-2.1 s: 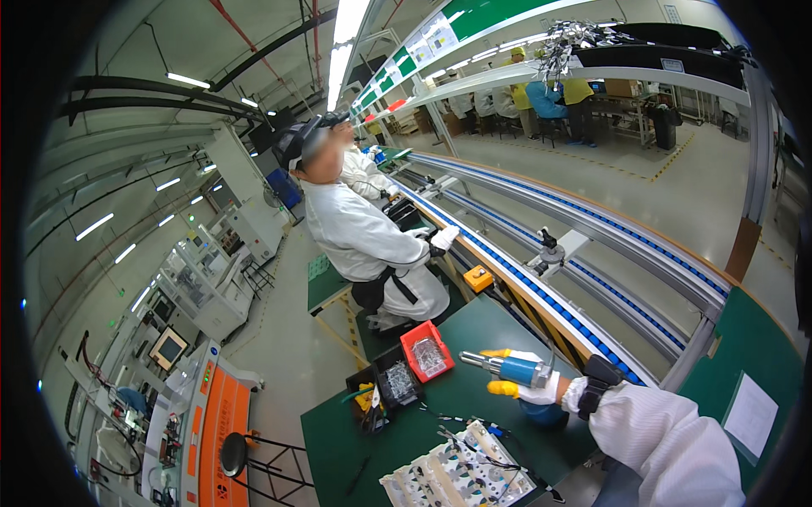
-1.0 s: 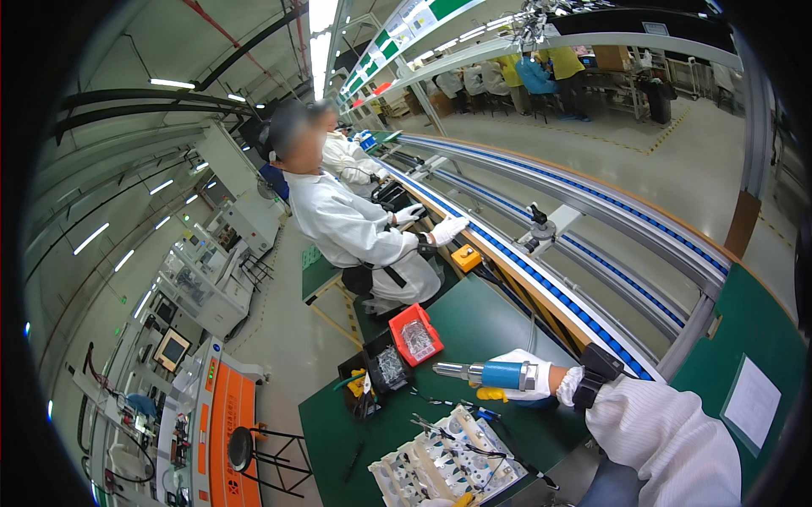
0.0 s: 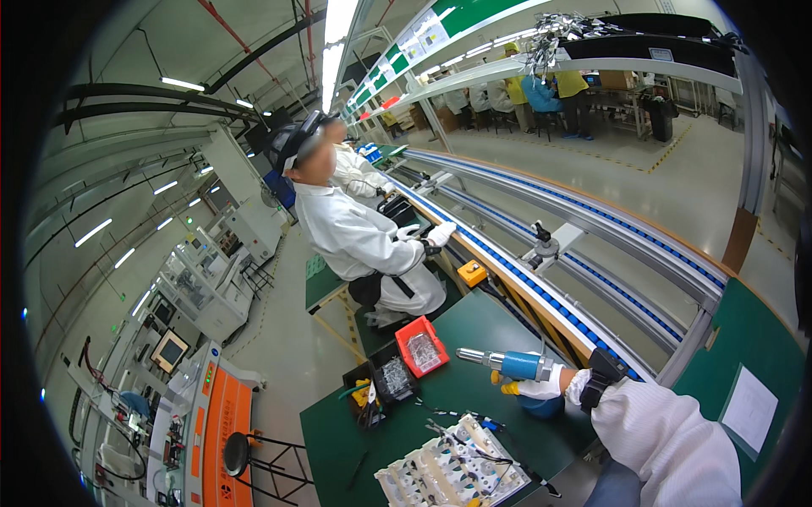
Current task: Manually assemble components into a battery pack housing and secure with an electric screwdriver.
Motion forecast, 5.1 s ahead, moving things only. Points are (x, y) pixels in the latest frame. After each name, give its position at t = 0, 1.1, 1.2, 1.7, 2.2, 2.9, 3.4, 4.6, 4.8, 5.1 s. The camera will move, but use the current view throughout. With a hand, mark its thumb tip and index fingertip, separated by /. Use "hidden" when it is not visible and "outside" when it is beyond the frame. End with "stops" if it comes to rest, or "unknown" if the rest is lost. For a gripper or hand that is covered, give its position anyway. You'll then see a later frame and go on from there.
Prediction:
blue pneumatic rivet gun: (524, 371) (533, 372) (532, 375) (508, 393) (507, 490) outside (480, 489) (458, 333) (498, 346) (534, 369)
left hand: outside/(479, 503) outside/(481, 503) outside/(481, 504) outside outside outside outside/(435, 506) outside/(477, 500) outside/(469, 497) (413, 379)/(403, 377)
right hand: (505, 393)/(498, 384) (505, 389)/(505, 382) (505, 391)/(506, 383) (486, 405)/(488, 397) outside/(516, 495) outside (493, 499)/(500, 489) (440, 343)/(446, 339) (474, 355)/(476, 348) (502, 377)/(495, 371)

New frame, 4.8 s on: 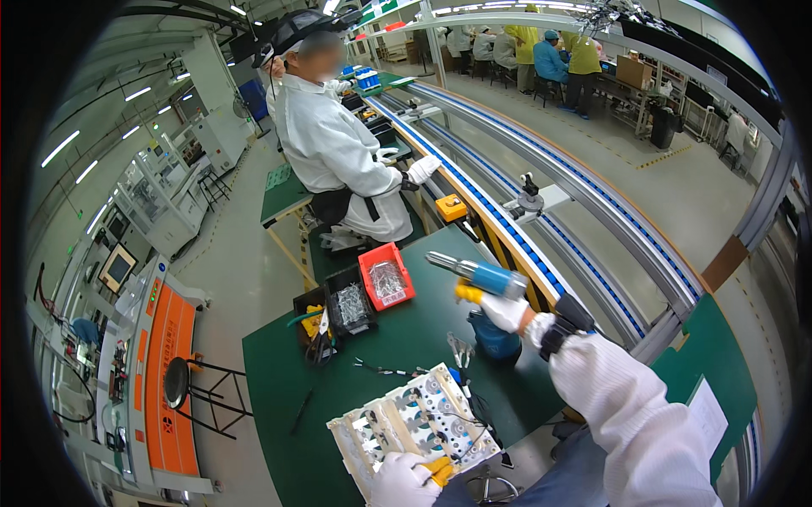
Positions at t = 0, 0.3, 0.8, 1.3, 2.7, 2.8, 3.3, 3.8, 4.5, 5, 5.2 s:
blue pneumatic rivet gun: (491, 289) (528, 324) (523, 316) (526, 323) (516, 321) stops
black wire harness with metal terminals: (467, 387) (467, 387) (467, 387) (473, 387) (456, 439) (457, 445) (455, 441) (435, 421) (440, 423) stops
left hand: (441, 475)/(439, 461) (379, 311)/(366, 306) (377, 296)/(367, 294) (390, 332)/(377, 314) (412, 459)/(414, 448) (412, 462)/(413, 445) (401, 443)/(404, 434) (417, 438)/(418, 437) (355, 312)/(357, 307) (369, 304)/(365, 302) (355, 303)/(348, 304)
right hand: (458, 294)/(459, 286) (488, 325)/(478, 317) (483, 322)/(474, 311) (497, 345)/(497, 333) (441, 452)/(458, 441) (441, 456)/(446, 443) (446, 445)/(443, 434) (451, 432)/(452, 420) (454, 440)/(454, 428) (454, 436)/(458, 429) (449, 441)/(454, 430)

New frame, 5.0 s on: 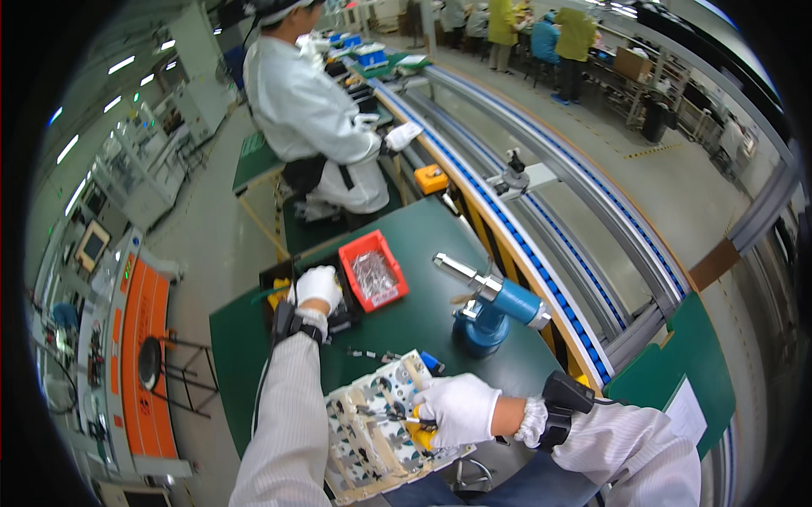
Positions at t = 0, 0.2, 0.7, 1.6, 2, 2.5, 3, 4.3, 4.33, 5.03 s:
blue pneumatic rivet gun: (497, 308) (497, 308) (497, 308) (497, 308) (497, 308) (497, 308) (497, 308) (497, 308) (497, 308) (547, 433)
black wire harness with metal terminals: (411, 420) (407, 425) (402, 417) (403, 418) (401, 414) (402, 414) (400, 415) (440, 411) stops
left hand: (336, 283)/(333, 280) (321, 281)/(314, 282) (329, 427)/(325, 416) (374, 439)/(365, 431) (398, 461)/(396, 459) (398, 455)/(395, 452) (362, 435)/(360, 422) (414, 471)/(386, 441) (419, 473)/(386, 439) (436, 474)/(392, 427)
right hand: (425, 432)/(429, 425) (420, 436)/(425, 425) (420, 434)/(414, 419) (424, 434)/(425, 420) (425, 433)/(423, 417) (423, 434)/(417, 416) (424, 433)/(420, 420) (465, 388)/(481, 373) (471, 372)/(487, 352) (502, 449)/(489, 434)

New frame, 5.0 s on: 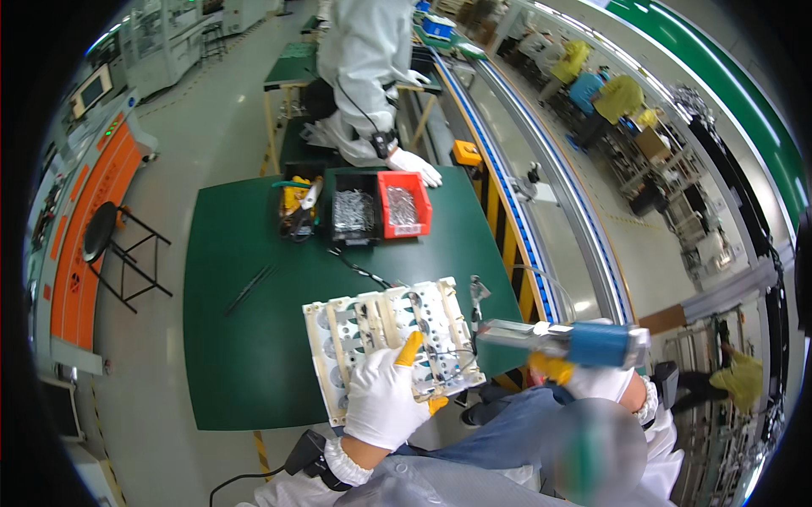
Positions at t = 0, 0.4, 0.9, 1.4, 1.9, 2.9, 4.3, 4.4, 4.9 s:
blue pneumatic rivet gun: (591, 346) (498, 349) (494, 346) (499, 340) (495, 345) (478, 214) (531, 282) (539, 280) (532, 278)
black wire harness with metal terminals: (476, 317) (476, 317) (476, 317) (476, 317) (476, 317) (476, 317) (476, 317) (476, 317) (486, 358)
left hand: (440, 400)/(416, 340) (439, 396)/(419, 337) (440, 395)/(420, 345) (438, 395)/(420, 348) (439, 397)/(419, 348) (431, 390)/(429, 364) (437, 363)/(432, 350) (464, 361)/(451, 343) (479, 361)/(470, 349)
right hand: (548, 361)/(538, 347) (501, 369)/(485, 359) (467, 371)/(478, 362) (481, 371)/(492, 358) (483, 370)/(495, 362) (451, 205)/(455, 204) (494, 281)/(484, 265) (499, 286)/(492, 270) (459, 342)/(447, 353)

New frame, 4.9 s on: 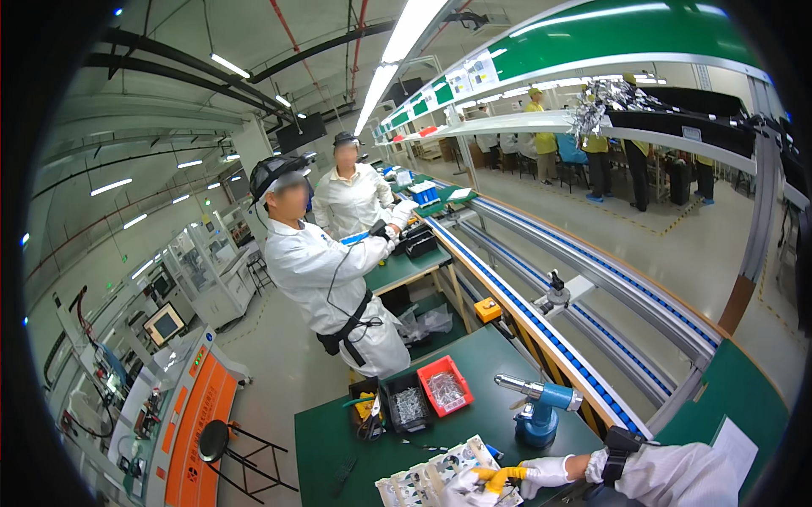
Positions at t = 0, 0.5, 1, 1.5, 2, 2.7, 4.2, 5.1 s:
black wire harness with metal terminals: (507, 480) (473, 489) (443, 504) (446, 503) (447, 504) (446, 496) (444, 497) outside
left hand: (504, 484)/(498, 477) outside/(433, 505) outside outside outside outside outside/(426, 505) outside
right hand: (514, 470)/(515, 480) (509, 450)/(515, 446) outside/(450, 506) outside/(447, 506) outside (453, 502)/(448, 496) (444, 506)/(445, 503) outside

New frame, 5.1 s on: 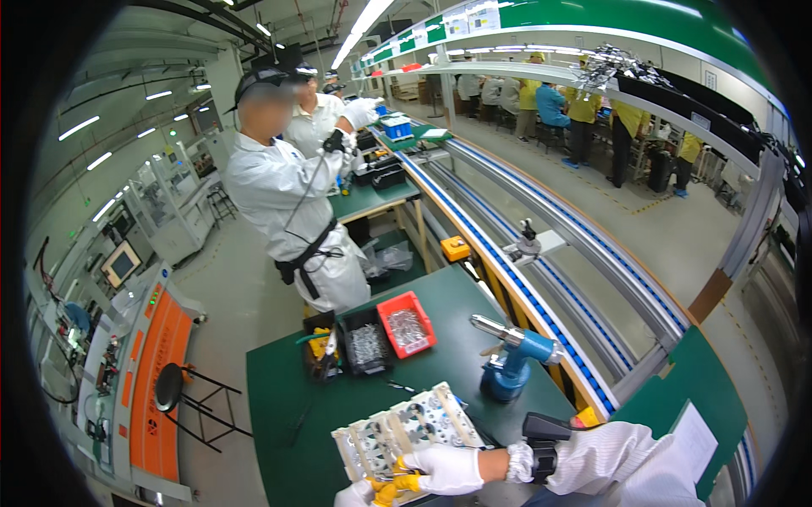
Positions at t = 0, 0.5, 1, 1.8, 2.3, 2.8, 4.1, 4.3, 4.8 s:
black wire harness with metal terminals: (403, 474) (403, 480) (404, 469) (403, 458) (411, 467) (416, 469) (418, 468) (408, 465) (412, 457)
left hand: (383, 495)/(394, 484) (378, 496)/(390, 486) (385, 485)/(387, 474) (389, 473)/(385, 468) (390, 482)/(390, 475) (394, 485)/(389, 479) (396, 484)/(395, 482) (380, 471)/(385, 474) (374, 477)/(378, 482)
right hand: (411, 480)/(398, 475) (416, 487)/(401, 491) (415, 475)/(414, 469) (404, 461)/(399, 457) (412, 473)/(407, 464) (416, 481)/(409, 476) (419, 477)/(417, 467) (415, 450)/(411, 446) (409, 472)/(409, 467)

